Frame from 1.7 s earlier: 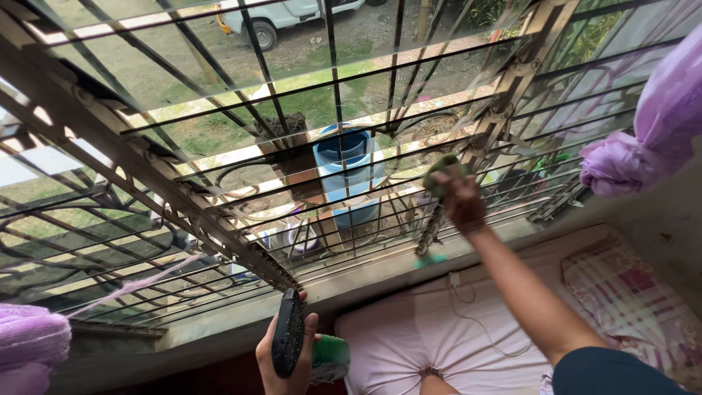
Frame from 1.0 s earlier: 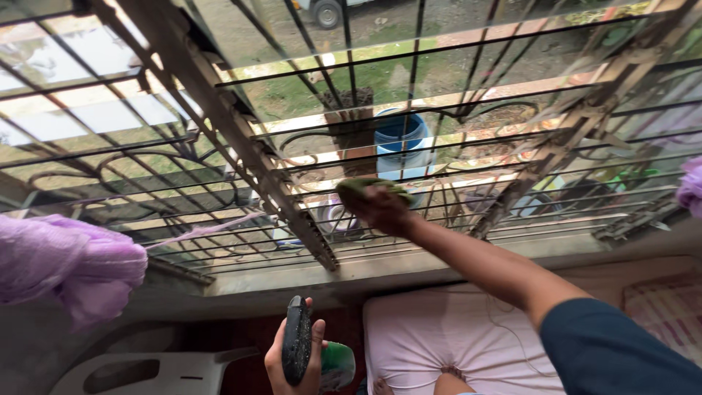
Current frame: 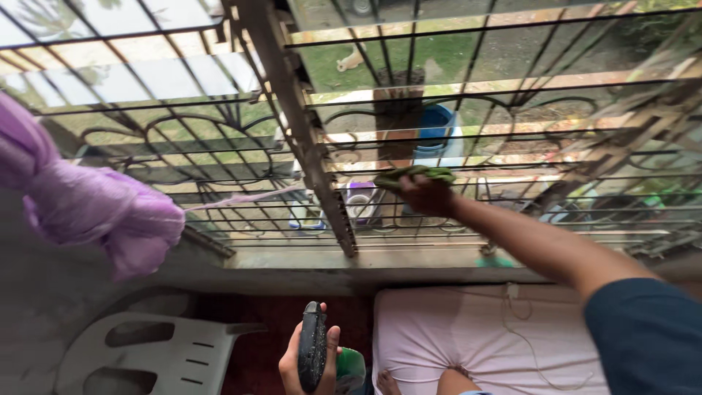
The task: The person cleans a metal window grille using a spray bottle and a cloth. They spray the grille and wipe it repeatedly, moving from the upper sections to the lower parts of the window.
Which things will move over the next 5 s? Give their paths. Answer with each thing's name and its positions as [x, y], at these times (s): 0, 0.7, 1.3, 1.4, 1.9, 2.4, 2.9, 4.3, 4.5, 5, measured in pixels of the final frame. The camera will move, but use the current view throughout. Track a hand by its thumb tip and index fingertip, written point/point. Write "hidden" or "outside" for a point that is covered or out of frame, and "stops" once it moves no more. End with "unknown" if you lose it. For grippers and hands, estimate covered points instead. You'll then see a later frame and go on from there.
green spray bottle with black trigger: [335, 362] [362, 346] [352, 342] [346, 340] [391, 335] [478, 336] [485, 331] [510, 329] [507, 320] [442, 252]
olive green cloth: [414, 177] [498, 189] [406, 190] [374, 189] [532, 203] [673, 220] [676, 234] [603, 249] outside outside
set of glass louver slats: [433, 93] [433, 93] [433, 93] [433, 93] [433, 93] [433, 93] [442, 101] [422, 74] [418, 42] [418, 42]
left hand: [335, 326]/[320, 308] [365, 313]/[352, 290] [364, 320]/[349, 295] [359, 318]/[344, 296] [404, 309]/[391, 283] [502, 304]/[492, 274] [508, 299]/[500, 270] [544, 280]/[531, 258] [536, 280]/[522, 256] [478, 245]/[463, 222]
right hand: [399, 194]/[397, 184] [493, 206]/[486, 197] [393, 202]/[375, 197] [363, 206]/[356, 198] [515, 220]/[512, 212] [675, 252]/[684, 186] [677, 250]/[660, 186] [621, 246]/[593, 205] outside outside

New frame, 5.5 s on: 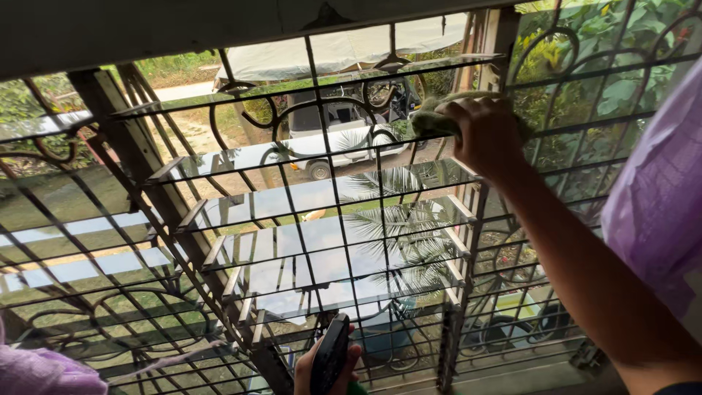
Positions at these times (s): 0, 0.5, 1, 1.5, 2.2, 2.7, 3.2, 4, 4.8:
green spray bottle with black trigger: [332, 362] [285, 364] [307, 359] [256, 379] [311, 377] [304, 384] outside outside outside
olive green cloth: [455, 115] [319, 126] [382, 122] [228, 142] [373, 139] [442, 139] [430, 155] [339, 184] [248, 198]
left hand: [355, 343]/[344, 323] [312, 347]/[302, 331] [328, 337]/[324, 316] [283, 355]/[277, 337] [325, 341]/[321, 321] [321, 350]/[316, 331] [296, 358]/[291, 340] [299, 356]/[298, 339] outside/[273, 391]
right hand: [455, 129]/[443, 107] [303, 143]/[303, 142] [378, 129]/[374, 127] [197, 151]/[229, 159] [394, 136]/[360, 139] [442, 179]/[432, 137] [412, 158]/[414, 151] [340, 192]/[328, 185] [284, 194]/[238, 200]

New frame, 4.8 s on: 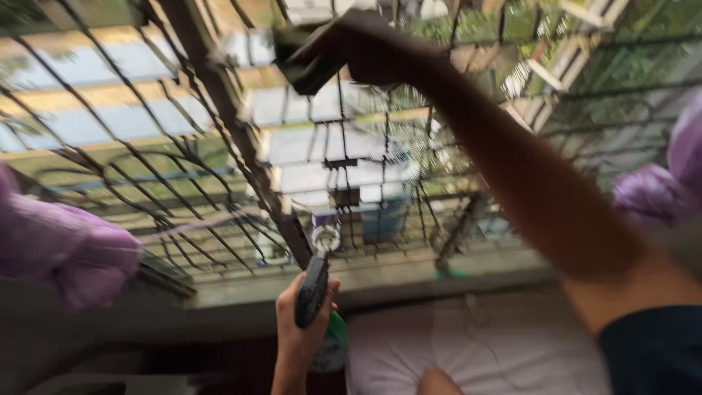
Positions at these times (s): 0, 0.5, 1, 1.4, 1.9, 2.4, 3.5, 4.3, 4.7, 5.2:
green spray bottle with black trigger: [327, 326] [390, 371] [487, 394] outside outside [475, 369] [420, 288] [401, 284] [420, 282] [405, 289]
olive green cloth: [309, 57] [613, 91] [612, 209] [575, 258] [571, 288] [540, 281] [505, 245] [479, 259] [473, 270] [453, 276]
set of glass louver slats: [373, 233] [373, 233] [373, 233] [373, 233] [373, 233] [373, 233] [373, 233] [380, 214] [383, 216] [388, 218]
left hand: [337, 280]/[328, 267] [398, 323]/[388, 303] [484, 350]/[463, 328] [496, 394]/[472, 374] [518, 379]/[498, 356] [489, 330]/[478, 317] [441, 254]/[435, 250] [413, 253]/[410, 248] [432, 251]/[427, 247] [414, 254]/[409, 251]
right hand: [352, 59]/[298, 57] [632, 97]/[635, 86] [626, 211]/[593, 188] [592, 256]/[560, 240] [585, 287]/[570, 272] [560, 284]/[556, 286] [505, 242]/[508, 230] [459, 260]/[455, 254] [451, 266]/[451, 257] [450, 266]/[446, 249]

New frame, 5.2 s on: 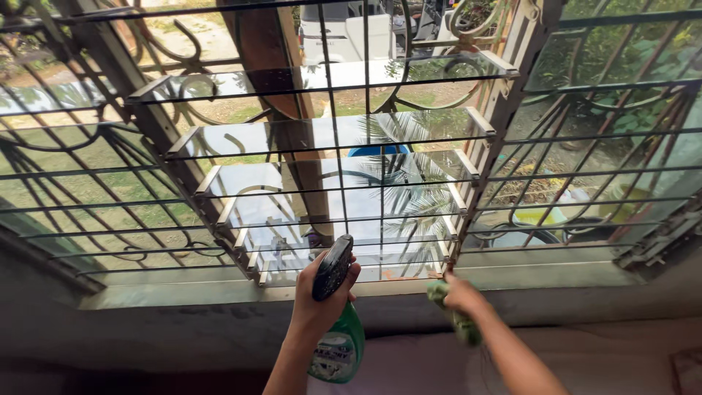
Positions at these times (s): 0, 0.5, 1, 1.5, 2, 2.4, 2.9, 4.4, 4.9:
green spray bottle with black trigger: [337, 331] [333, 256] [384, 243] [314, 244] [242, 245] [218, 252] [228, 247] [234, 266] [220, 275]
olive green cloth: [455, 313] [497, 237] [510, 232] [551, 205] [437, 108] [443, 125] [342, 121] [400, 118] [432, 119]
left hand: [358, 263]/[353, 257] [366, 176]/[356, 172] [418, 146]/[409, 163] [328, 146]/[323, 157] [234, 149]/[233, 166] [223, 161]/[221, 167] [230, 160]/[229, 165] [255, 179]/[253, 187] [233, 188]/[234, 189]
right hand: [450, 296]/[445, 271] [518, 234]/[501, 228] [530, 226]/[522, 210] [559, 201]/[577, 172] [433, 136]/[421, 100] [400, 124]/[405, 112] [348, 126]/[339, 118] [353, 121]/[355, 118] [379, 128]/[386, 118]

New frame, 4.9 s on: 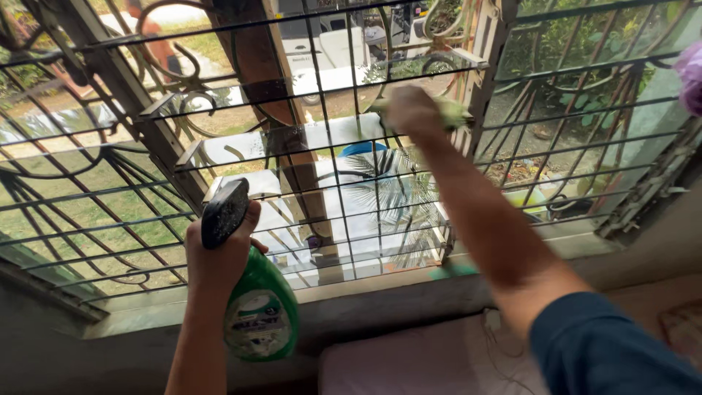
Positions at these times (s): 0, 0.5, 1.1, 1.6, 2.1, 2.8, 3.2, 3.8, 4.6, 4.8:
green spray bottle with black trigger: [256, 294] [263, 297] [270, 294] [273, 292] [277, 291] [263, 288] [232, 299] [219, 309] [227, 309] [225, 313]
olive green cloth: [433, 112] [413, 109] [424, 115] [429, 115] [367, 130] [268, 152] [383, 118] [225, 145] [310, 130] [321, 129]
left hand: [258, 203]/[255, 205] [262, 210]/[259, 208] [271, 209]/[265, 202] [270, 209]/[264, 204] [277, 208]/[271, 203] [254, 205]/[244, 197] [216, 214]/[213, 211] [201, 221]/[199, 220] [206, 224]/[205, 223] [212, 223]/[207, 222]
right hand: [382, 126]/[387, 116] [411, 111]/[414, 107] [431, 114]/[431, 110] [407, 115]/[417, 95] [376, 128]/[364, 123] [276, 156]/[250, 154] [388, 127]/[367, 119] [233, 152]/[213, 153] [314, 133]/[298, 129] [321, 135]/[316, 136]

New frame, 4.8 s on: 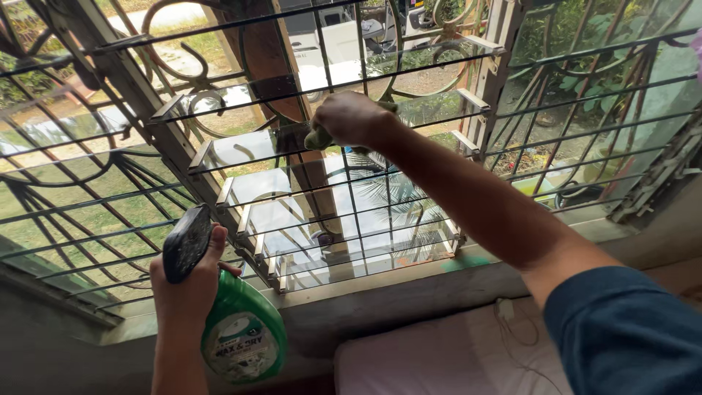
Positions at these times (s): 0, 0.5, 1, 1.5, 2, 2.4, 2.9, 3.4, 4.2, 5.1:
green spray bottle with black trigger: [236, 316] [240, 307] [242, 309] [223, 323] [218, 315] [215, 323] [208, 324] [207, 335] [245, 324] [268, 310]
olive green cloth: [327, 128] [340, 127] [344, 127] [222, 136] [359, 117] [215, 119] [204, 140] [204, 152] [379, 121] [369, 122]
left hand: [220, 227]/[216, 225] [228, 219]/[225, 221] [226, 221]/[224, 219] [210, 237]/[205, 234] [206, 242]/[205, 236] [201, 249]/[198, 238] [194, 250]/[192, 241] [196, 254]/[192, 243] [227, 253]/[224, 246] [255, 245]/[252, 239]
right hand: [327, 135]/[322, 135] [337, 135]/[334, 136] [354, 131]/[332, 121] [233, 141]/[215, 133] [333, 129]/[345, 120] [224, 123]/[205, 116] [208, 144]/[188, 142] [195, 159]/[191, 154] [370, 121]/[355, 116] [370, 126]/[355, 116]

